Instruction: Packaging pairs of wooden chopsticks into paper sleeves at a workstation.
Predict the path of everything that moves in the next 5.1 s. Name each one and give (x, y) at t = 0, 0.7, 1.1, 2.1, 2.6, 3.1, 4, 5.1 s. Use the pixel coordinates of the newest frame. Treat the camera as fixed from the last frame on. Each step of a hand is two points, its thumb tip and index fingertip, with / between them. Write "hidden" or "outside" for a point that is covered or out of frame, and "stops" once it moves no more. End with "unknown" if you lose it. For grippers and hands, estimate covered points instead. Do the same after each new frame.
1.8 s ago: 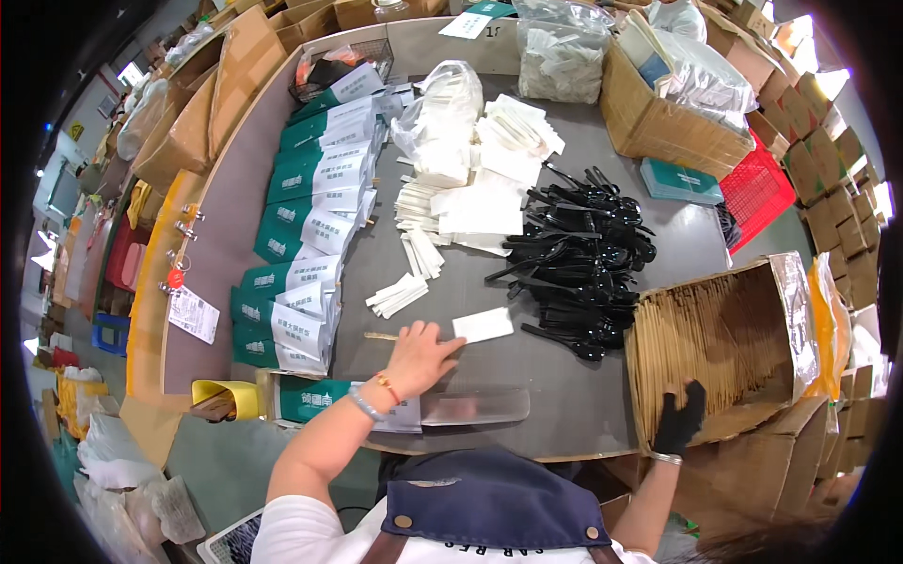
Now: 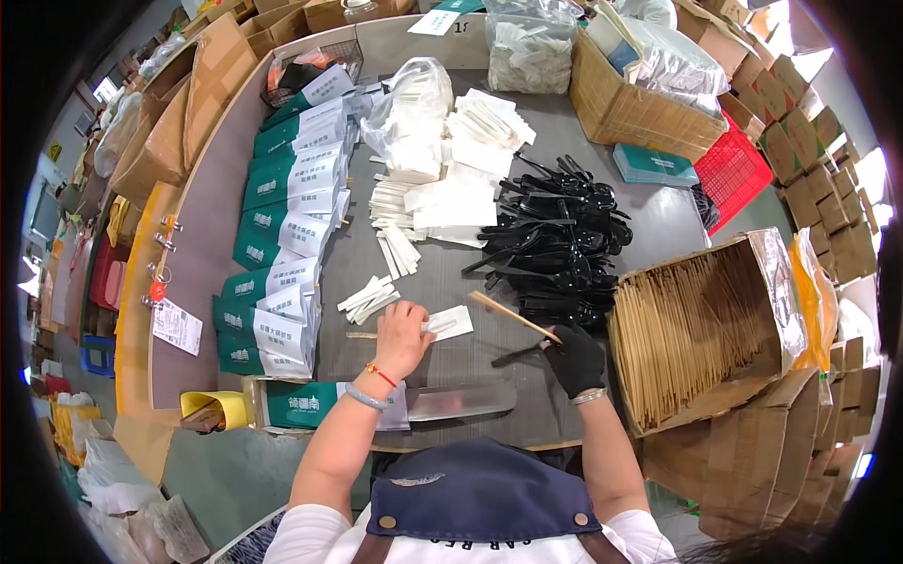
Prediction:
shiny scoop-shaped filling guide: (454, 400) (454, 400) (454, 400) (459, 391) (483, 372) (472, 393) (457, 402) (457, 402)
green and white paper sleeve: (334, 405) (334, 405) (334, 405) (348, 393) (261, 337) stops
pair of wooden chopsticks: (516, 317) (490, 359) (453, 382) hidden hidden hidden hidden hidden
folded white napkin: (446, 324) (454, 400) (441, 407) hidden hidden hidden hidden hidden
black plastic spoon: (525, 352) (478, 382) (455, 395) hidden hidden hidden hidden hidden
bunch of black plastic spoons: hidden hidden hidden hidden hidden hidden (517, 251) (537, 242)
left hand: (429, 335)/(425, 319) (435, 431)/(440, 413) (411, 435)/(416, 413) (421, 398)/(429, 391) (420, 402)/(393, 361) (419, 403)/(378, 362) (470, 295)/(465, 261) (519, 266)/(507, 249)
right hand: (545, 347)/(551, 337) (531, 367)/(529, 356) (490, 396)/(488, 375) (482, 405)/(486, 367) (506, 400)/(520, 360) (498, 416)/(505, 374) (541, 388)/(551, 373) (532, 393)/(542, 379)

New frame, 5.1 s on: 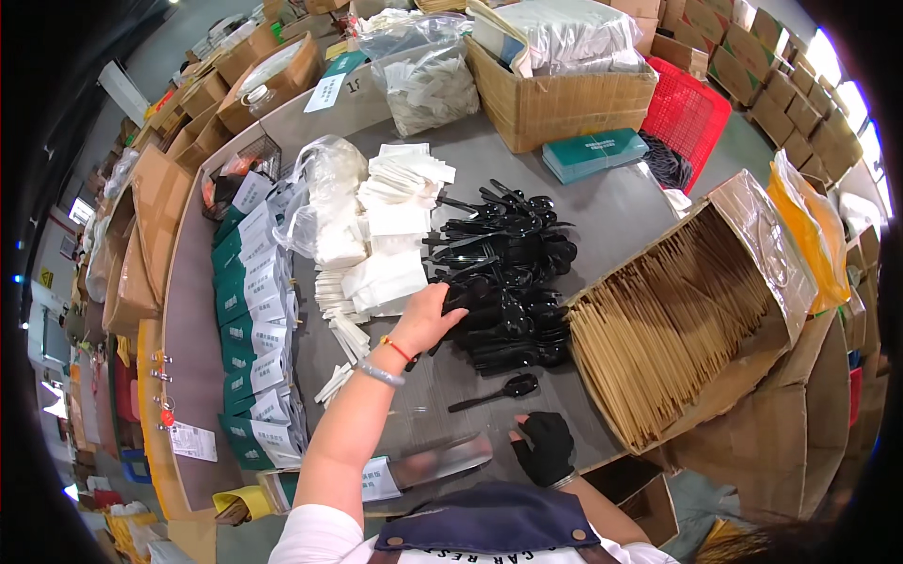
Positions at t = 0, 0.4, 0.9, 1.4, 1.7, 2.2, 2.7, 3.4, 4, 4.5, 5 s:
pair of wooden chopsticks: hidden hidden hidden hidden hidden hidden hidden hidden hidden (708, 293) (573, 366)
stack of white napkins: (385, 281) (385, 281) (385, 281) (385, 281) (385, 281) (385, 281) (385, 281) (388, 288) (409, 382) stops
bunch of black plastic spoons: (466, 296) (521, 387) (505, 405) stops
black plastic spoon: hidden hidden hidden hidden (457, 315) (488, 423) hidden hidden hidden hidden hidden
left hand: (466, 317)/(450, 303) (517, 398)/(512, 372) (428, 342)/(424, 329) (445, 350)/(445, 331) (426, 327)/(428, 323) (491, 422)/(490, 412) (451, 284)/(449, 280) (407, 310)/(405, 281) (384, 402)/(373, 379) (339, 389)/(336, 385) (383, 384)/(377, 372)
right hand: (515, 436)/(520, 421) (516, 436)/(520, 419) (516, 433)/(519, 418) (516, 434)/(520, 419) (516, 435)/(519, 422) (504, 402)/(499, 389) (554, 396)/(558, 375) (528, 408)/(527, 390) (678, 352)/(688, 342) (701, 345)/(705, 339) (567, 397)/(573, 388)

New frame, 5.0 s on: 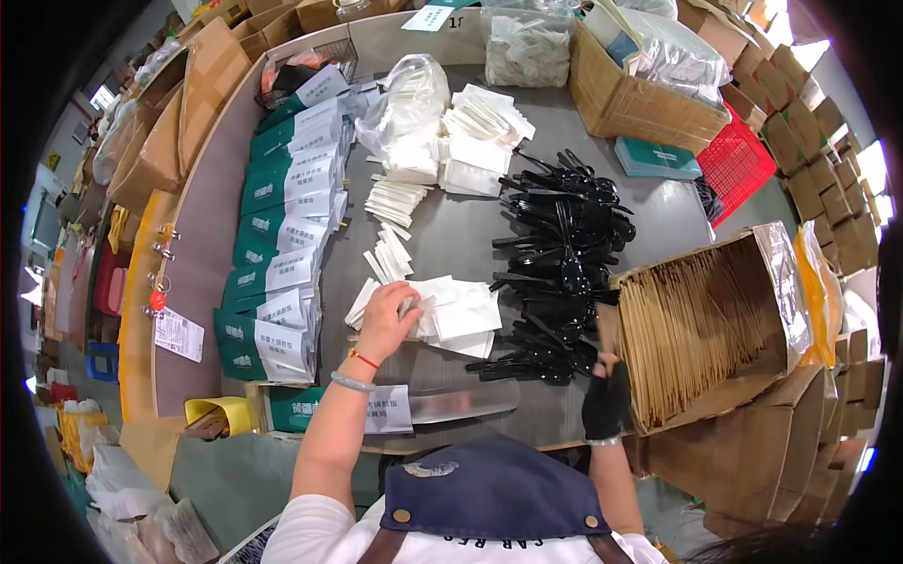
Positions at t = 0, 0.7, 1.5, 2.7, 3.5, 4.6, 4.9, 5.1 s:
shiny scoop-shaped filling guide: (459, 402) (459, 402) (459, 402) (476, 401) (433, 408) (463, 406) stops
green and white paper sleeve: (340, 410) (340, 410) (340, 410) (352, 401) (259, 317) stops
pair of wooden chopsticks: (607, 338) (545, 337) (474, 386) hidden hidden hidden hidden hidden
pair of wooden chopsticks: hidden hidden hidden hidden hidden (711, 307) (526, 316) (510, 329)
folded white napkin: (430, 293) (432, 309) (458, 406) hidden hidden hidden hidden hidden
folded white napkin: hidden hidden hidden hidden hidden (466, 302) (480, 395) (473, 403)
left hand: (418, 310)/(414, 296) (414, 333)/(403, 326) (436, 430)/(440, 402) (414, 417)/(429, 401) (413, 402)/(379, 361) (452, 329)/(449, 323) (451, 395)/(451, 383) (448, 418)/(452, 401)
right hand: (594, 366)/(600, 360) (584, 357)/(584, 348) (513, 397)/(504, 376) (501, 427)/(506, 383) (443, 433)/(445, 392) (690, 363)/(696, 358) (568, 346)/(573, 337) (559, 346)/(562, 338)

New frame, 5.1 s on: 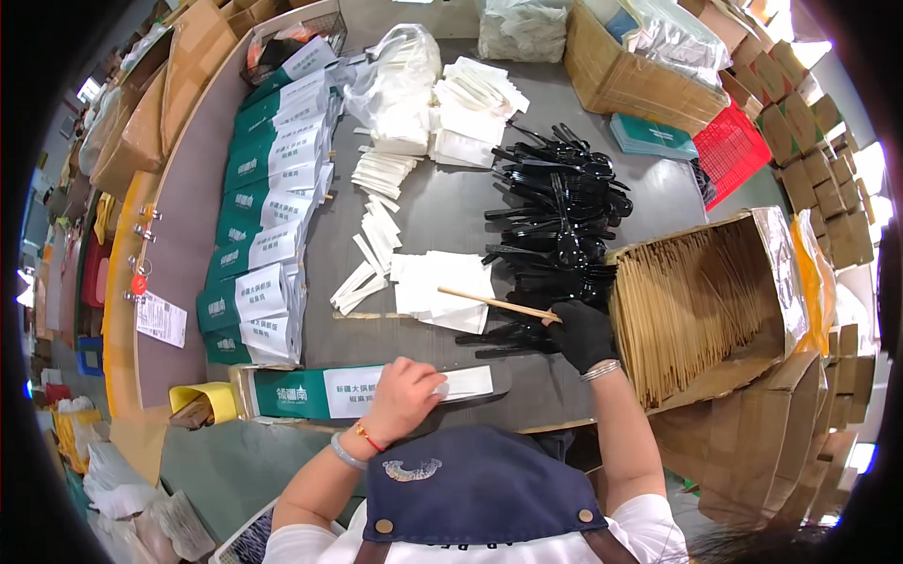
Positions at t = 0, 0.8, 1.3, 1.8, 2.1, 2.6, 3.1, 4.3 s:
shiny scoop-shaped filling guide: (459, 393) (459, 393) (459, 393) (459, 393) (461, 380) (467, 380) (433, 391) (458, 385)
green and white paper sleeve: (327, 393) (327, 393) (326, 390) (354, 387) (338, 383) (240, 337) stops
pair of wooden chopsticks: (499, 305) (414, 401) (457, 386) hidden hidden hidden hidden hidden
folded white napkin: (463, 382) (442, 388) (439, 382) hidden hidden hidden hidden hidden
left hand: (438, 398)/(442, 381) (425, 416)/(435, 398) (404, 413)/(400, 370) (436, 398)/(446, 364) (403, 398)/(419, 381) (404, 387)/(362, 344) (408, 373)/(373, 329) (366, 314)/(363, 313)
right hand: (551, 323)/(554, 314) (470, 384)/(471, 375) (507, 389)/(493, 366) (448, 401)/(451, 375) (480, 399)/(488, 358) (485, 405)/(496, 363) (446, 413)/(445, 376) (667, 338)/(679, 329)

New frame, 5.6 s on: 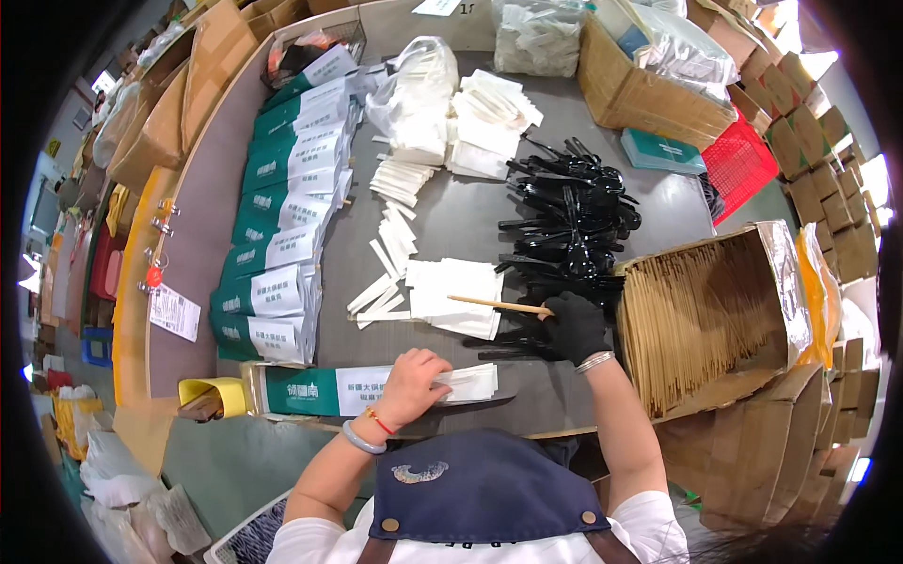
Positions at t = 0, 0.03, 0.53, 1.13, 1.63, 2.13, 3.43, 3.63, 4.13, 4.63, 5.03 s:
shiny scoop-shaped filling guide: (468, 391) (468, 391) (468, 391) (468, 391) (468, 391) (468, 391) (508, 377) (472, 389) (475, 378) (434, 390) (459, 389)
green and white paper sleeve: (339, 391) (339, 391) (339, 391) (339, 391) (339, 391) (339, 391) (365, 391) (363, 394) (251, 304) stops
pair of wooden chopsticks: (501, 305) (501, 306) (530, 300) (531, 310) (470, 360) (482, 353) hidden hidden hidden hidden hidden
folded white napkin: hidden hidden hidden (472, 367) (438, 341) stops
left hand: (449, 389)/(447, 374) (449, 388)/(447, 374) (446, 390)/(443, 384) (442, 376)/(440, 374) (414, 369)/(410, 361) (419, 372)/(416, 367) (437, 409)/(457, 374) (427, 412)/(446, 392) (411, 392)/(374, 349) (408, 380)/(378, 337) (387, 330)/(383, 327)
right hand: (541, 317)/(547, 312) (542, 317)/(547, 311) (577, 322)/(575, 312) (572, 335)/(572, 326) (517, 368)/(516, 359) (518, 367)/(522, 358) (463, 411)/(471, 376) (479, 412)/(482, 367) (500, 404)/(511, 364) (443, 409)/(444, 370) (673, 353)/(685, 349)

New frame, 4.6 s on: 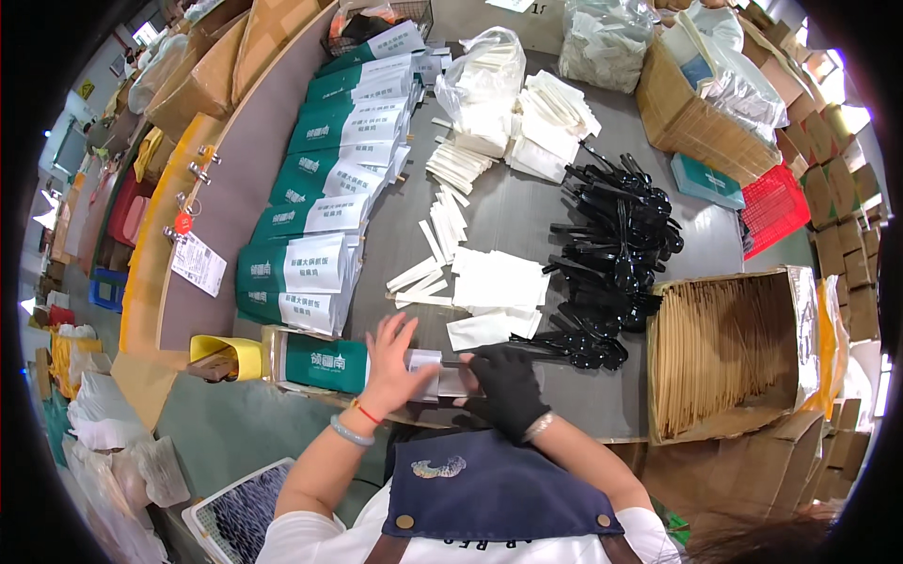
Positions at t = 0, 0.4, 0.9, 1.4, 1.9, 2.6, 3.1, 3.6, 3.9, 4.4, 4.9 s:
shiny scoop-shaped filling guide: (460, 381) (485, 383) (485, 383) (485, 383) (485, 383) (485, 383) (508, 370) (505, 380) (505, 387) (510, 372) (497, 384)
green and white paper sleeve: (364, 367) (361, 371) (361, 371) (361, 371) (361, 371) (392, 371) (306, 309) (317, 190) (338, 132) (303, 210) (303, 210)
pile of green and white sleeves: (332, 176) (332, 176) (332, 176) (332, 176) (332, 176) (332, 176) (332, 176) (337, 121) (350, 78) (339, 127) (339, 127)
pair of wooden chopsticks: hidden hidden (730, 338) (534, 327) (482, 370) hidden hidden hidden hidden hidden hidden
folded white napkin: (478, 331) (478, 331) (477, 335) (491, 382) (476, 385) hidden hidden hidden hidden hidden hidden
left hand: (434, 367)/(411, 319) (421, 313)/(418, 310) (460, 348)/(454, 336) (467, 406)/(477, 388) (441, 418)/(450, 388) (462, 395)/(477, 356) (357, 340)/(367, 303) (373, 229)/(346, 162) (392, 164)/(368, 106) (376, 259)/(374, 220) (444, 383)/(405, 333)
right hand: (467, 401)/(474, 362) (690, 378)/(701, 375) (706, 384)/(708, 381) (565, 356)/(576, 335) (517, 392)/(520, 366) (478, 397)/(486, 379) (526, 404)/(549, 368) (518, 409)/(541, 377) (519, 412)/(542, 382) (526, 408)/(547, 374) (520, 414)/(536, 375)

